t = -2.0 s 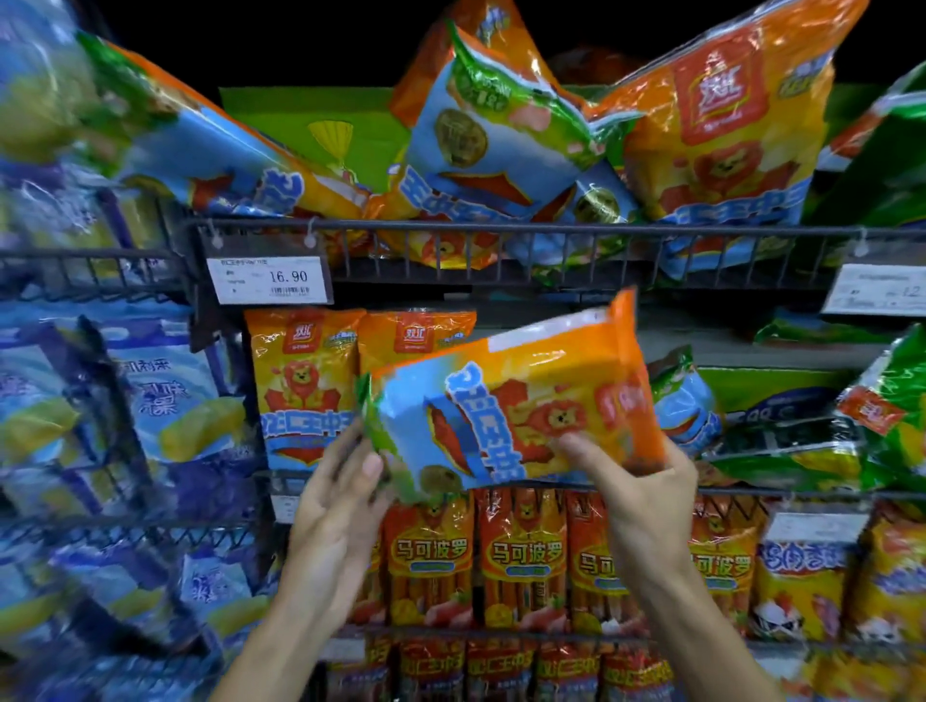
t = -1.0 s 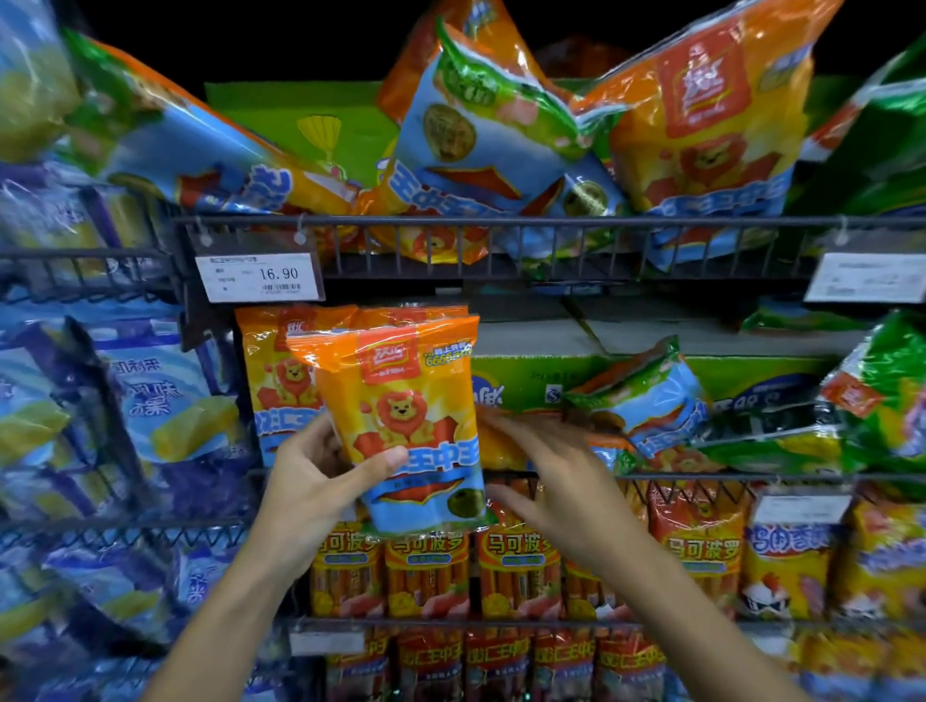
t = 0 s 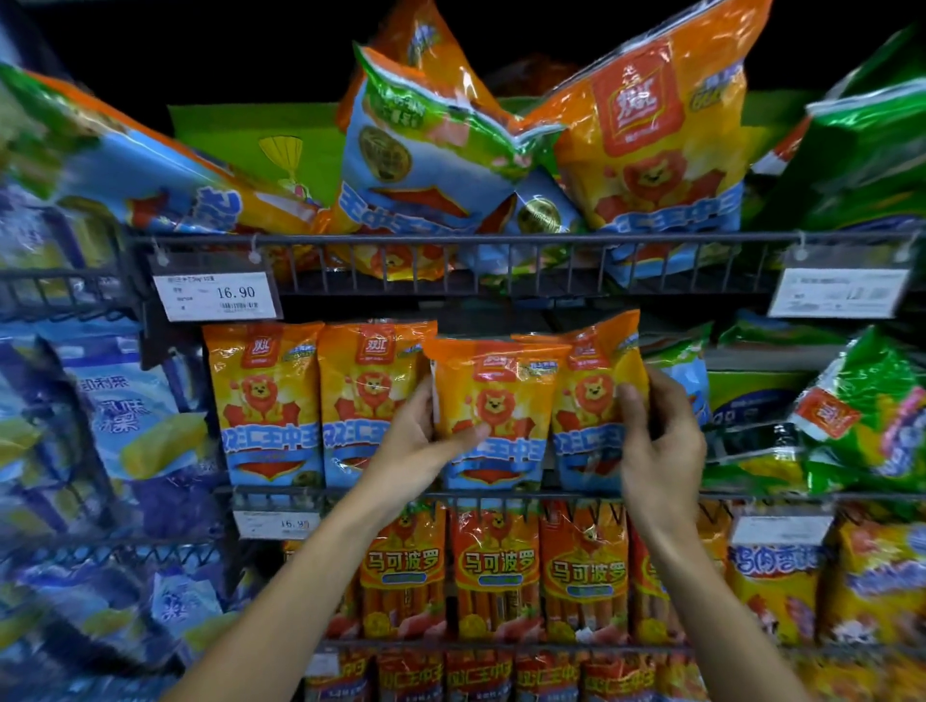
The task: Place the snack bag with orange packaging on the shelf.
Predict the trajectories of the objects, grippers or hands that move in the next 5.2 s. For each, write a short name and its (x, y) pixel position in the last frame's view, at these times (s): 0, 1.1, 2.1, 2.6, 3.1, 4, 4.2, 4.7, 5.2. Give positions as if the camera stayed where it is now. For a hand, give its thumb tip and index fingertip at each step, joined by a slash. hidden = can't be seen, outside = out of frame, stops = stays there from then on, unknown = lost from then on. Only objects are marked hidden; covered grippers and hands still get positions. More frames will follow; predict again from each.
orange and blue lion snack bag: (495, 414) (476, 400) (486, 401) (479, 400) stops
left hand: (486, 432)/(469, 375) (449, 378)/(407, 332) (494, 420)/(496, 358) (499, 434)/(510, 373) (553, 467)/(561, 399) (546, 447)/(548, 386) (535, 432)/(531, 369) (523, 409)/(524, 353) (553, 416)/(562, 360)
right hand: (636, 387)/(634, 369) (520, 410)/(520, 450) (533, 431)/(538, 412) (598, 459)/(610, 417) (609, 416)/(658, 424) (627, 405)/(688, 423) (620, 384)/(670, 405) (601, 408)/(645, 423) (615, 406)/(647, 414)

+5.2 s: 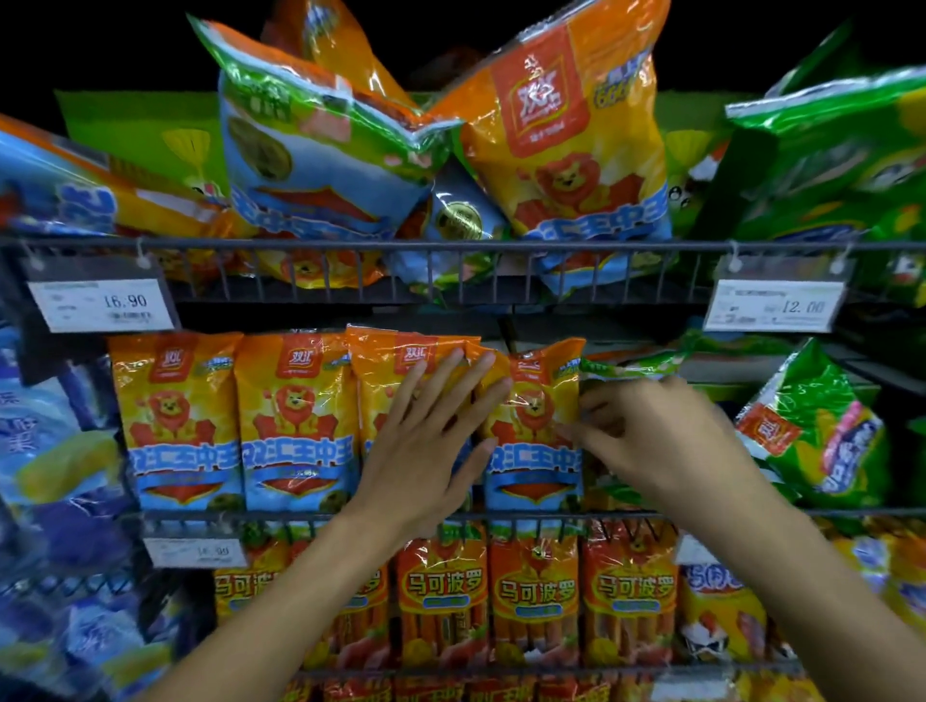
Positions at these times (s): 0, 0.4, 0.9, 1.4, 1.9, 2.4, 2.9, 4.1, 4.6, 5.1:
orange and blue lion snack bag: (632, 376) (632, 376) (632, 376) (632, 376) (632, 376) (632, 376) (632, 376) (646, 435) (676, 464) (721, 507)
green corn sausage snack bag: (679, 485) (679, 485) (679, 485) (723, 480) (730, 471) (855, 444) outside outside stops
green corn sausage snack bag: (813, 427) (813, 427) (813, 427) (813, 427) (803, 426) (895, 397) outside outside stops
left hand: (490, 433)/(500, 373) (511, 432)/(516, 367) (526, 447)/(530, 384) (660, 520)/(658, 439) (671, 516)/(669, 443) (795, 470)/(768, 385) (890, 399)/(849, 333) (595, 472)/(583, 413) unknown
right hand: (550, 424)/(586, 431) (526, 453)/(544, 354) (680, 490)/(686, 404) (750, 525)/(752, 443) (767, 475)/(781, 421) (898, 425)/(914, 382) outside (654, 470)/(670, 432) unknown

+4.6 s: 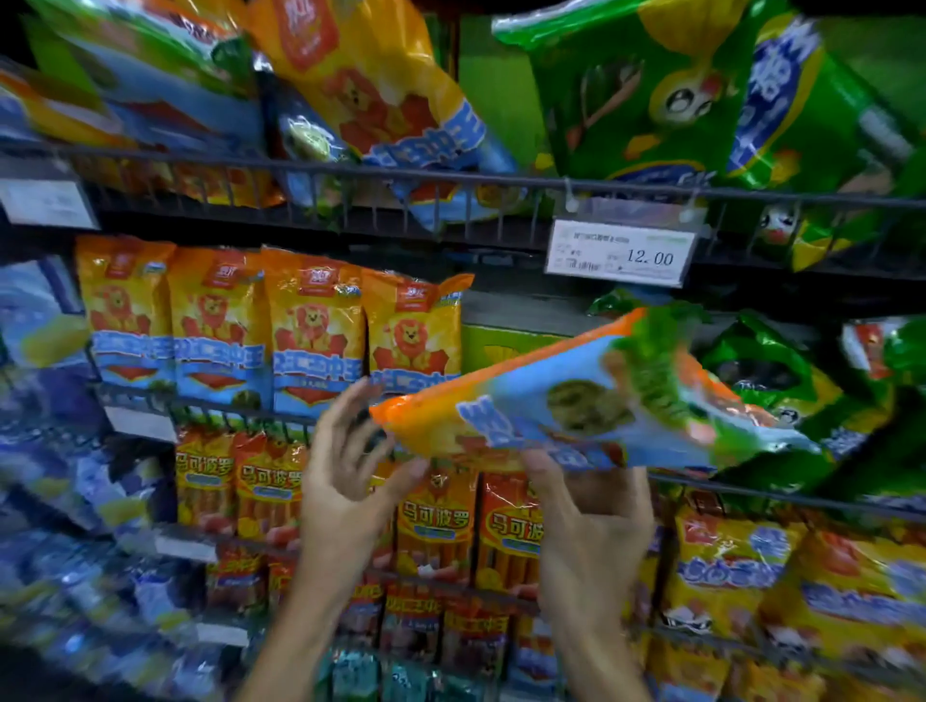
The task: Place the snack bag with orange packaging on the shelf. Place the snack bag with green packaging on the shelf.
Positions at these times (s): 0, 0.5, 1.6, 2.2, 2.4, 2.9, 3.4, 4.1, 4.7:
orange and blue lion snack bag: (506, 401) (490, 434) (564, 360) (534, 372) (530, 364) (523, 369) (529, 366) (545, 364) (545, 364)
green corn sausage snack bag: (767, 391) (767, 391) (767, 391) (767, 391) (767, 391) (767, 391) (767, 391) (771, 400) (739, 365)

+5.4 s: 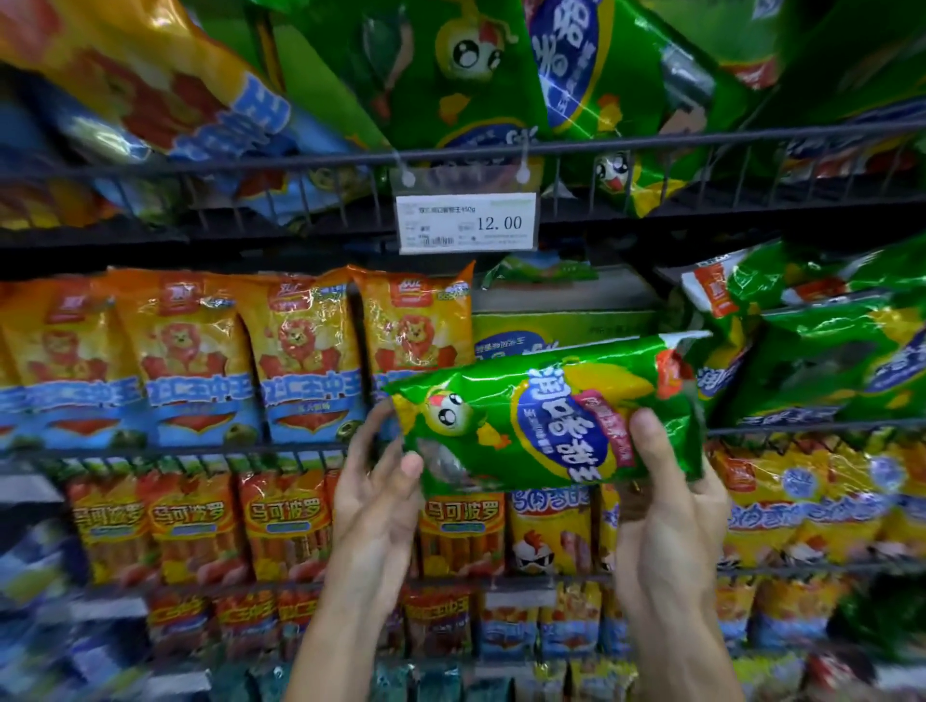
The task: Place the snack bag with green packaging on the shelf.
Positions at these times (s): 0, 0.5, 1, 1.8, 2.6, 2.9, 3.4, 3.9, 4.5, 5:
green corn sausage snack bag: (550, 415) (542, 477) (509, 452) (605, 333) (546, 351) (538, 343) (526, 347) (525, 341) (516, 344) (509, 345)
left hand: (420, 454)/(395, 401) (489, 532)/(489, 456) (505, 501)/(497, 458) (511, 399)/(499, 331) (451, 389)/(461, 335) (455, 389)/(463, 336) (462, 349)/(456, 282) (504, 356)/(502, 285) (487, 334)/(467, 266) (479, 394)/(486, 328)
right hand: (638, 427)/(633, 406) (570, 433)/(611, 385) (530, 476)/(534, 423) (584, 377)/(612, 332) (538, 411)/(544, 363) (529, 404)/(537, 369) (540, 358)/(534, 366) (526, 348)/(541, 291) (522, 337)/(555, 269) (529, 389)/(550, 318)

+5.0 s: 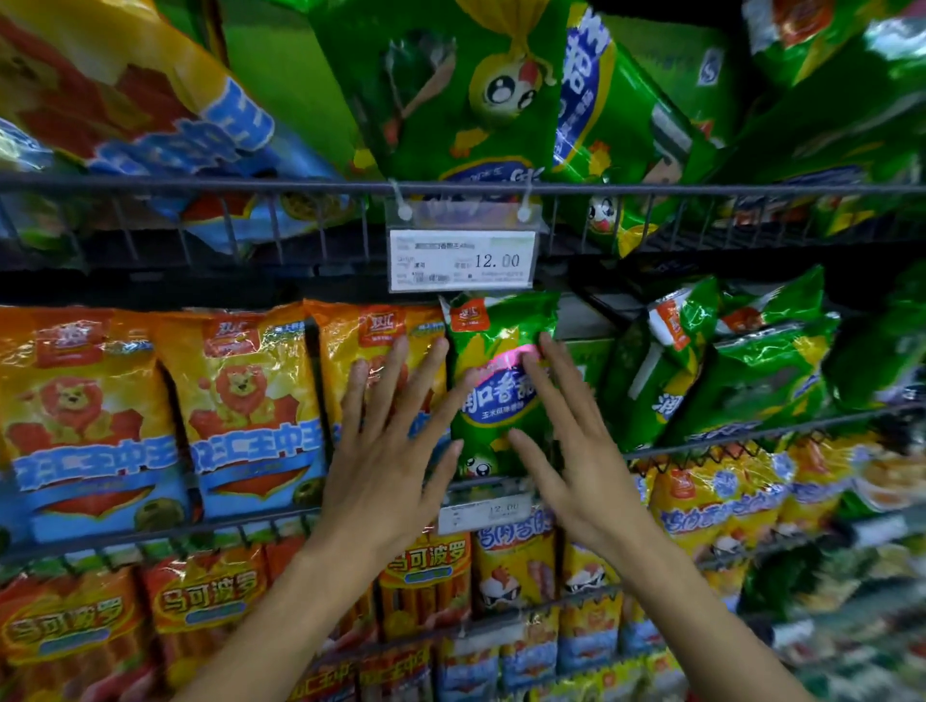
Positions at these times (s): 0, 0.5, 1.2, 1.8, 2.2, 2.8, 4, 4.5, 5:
green corn sausage snack bag: (666, 362) (666, 362) (663, 351) (616, 403) (623, 414) (681, 356) (598, 369) (613, 369) (608, 371)
left hand: (458, 434)/(464, 365) (667, 450)/(635, 361) (656, 382)/(647, 332) (642, 399)/(596, 357) (637, 406)/(585, 371) (706, 374)/(660, 316) (578, 397)/(581, 332) (566, 385)/(564, 320) (552, 385)/(552, 315)
right hand: (511, 426)/(528, 353) (685, 471)/(700, 403) (699, 444)/(694, 379) (654, 456)/(634, 422) (665, 474)/(641, 420) (691, 421)/(703, 364) (628, 376)/(615, 355) (599, 383)/(612, 316) (592, 382)/(606, 314)

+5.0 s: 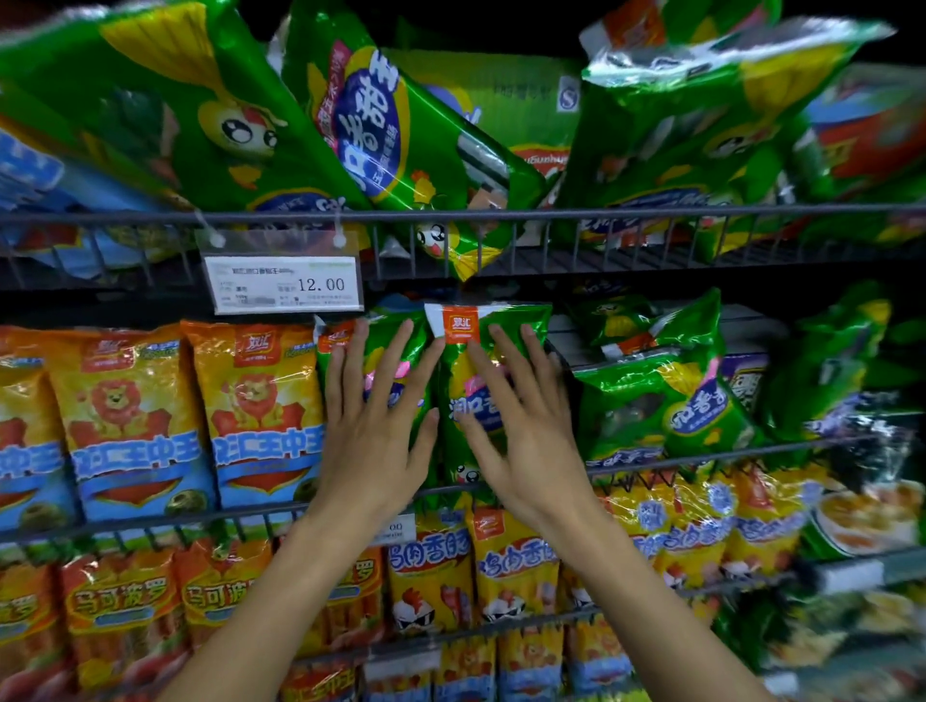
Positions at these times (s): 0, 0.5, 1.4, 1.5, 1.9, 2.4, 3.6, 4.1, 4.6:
green corn sausage snack bag: (492, 394) (628, 376) stops
green corn sausage snack bag: (631, 408) (631, 408) (695, 393) (668, 395) (578, 401) (641, 425) (666, 408) (640, 355) (599, 390)
left hand: (433, 406)/(430, 337) (591, 480)/(565, 385) (729, 415)/(655, 366) (716, 414)/(642, 369) (624, 410)/(518, 377) (561, 475)/(499, 425) (651, 443)/(603, 377) (535, 418)/(538, 362) (537, 428)/(540, 365)
right hand: (464, 404)/(478, 337) (671, 466)/(708, 417) (751, 441)/(768, 386) (733, 448)/(757, 388) (668, 482)/(697, 413) (767, 434)/(729, 411) (687, 446)/(687, 368) (649, 388)/(658, 359) (621, 415)/(613, 417)

